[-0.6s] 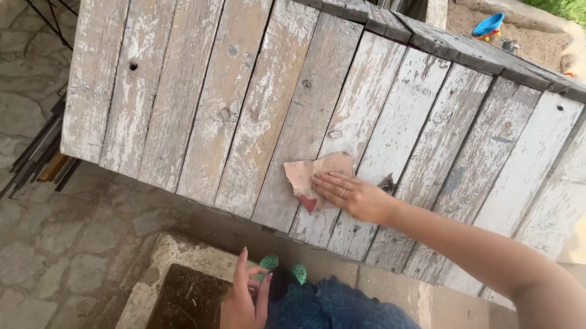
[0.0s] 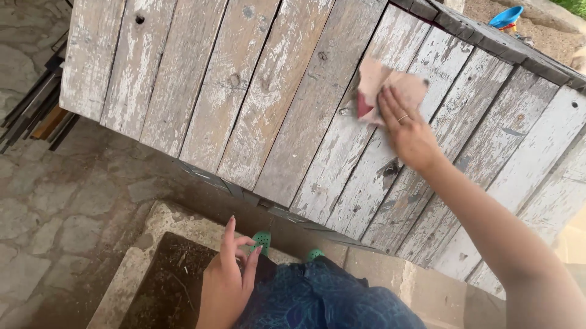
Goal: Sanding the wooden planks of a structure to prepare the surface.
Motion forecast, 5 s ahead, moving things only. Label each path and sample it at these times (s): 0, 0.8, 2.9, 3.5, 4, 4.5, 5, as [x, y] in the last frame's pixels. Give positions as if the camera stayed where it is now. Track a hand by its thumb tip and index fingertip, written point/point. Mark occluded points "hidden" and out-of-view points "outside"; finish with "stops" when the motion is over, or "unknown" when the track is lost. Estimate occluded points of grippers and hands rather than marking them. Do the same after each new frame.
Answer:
red sandpaper sheet with tan backing: [390, 91] [326, 184] [367, 84] [372, 67] [326, 179] [351, 238] [373, 258]
left hand: [260, 256]/[234, 222] outside/[281, 325] [306, 299]/[281, 273] [301, 301]/[270, 275] [325, 279]/[296, 253] [360, 251]/[350, 232] [388, 263]/[367, 228]
right hand: [374, 138]/[368, 116] [350, 175]/[336, 165] [388, 102]/[379, 92] [400, 98]/[377, 78] [351, 173]/[323, 168] [377, 227]/[364, 234] [385, 246]/[383, 255]

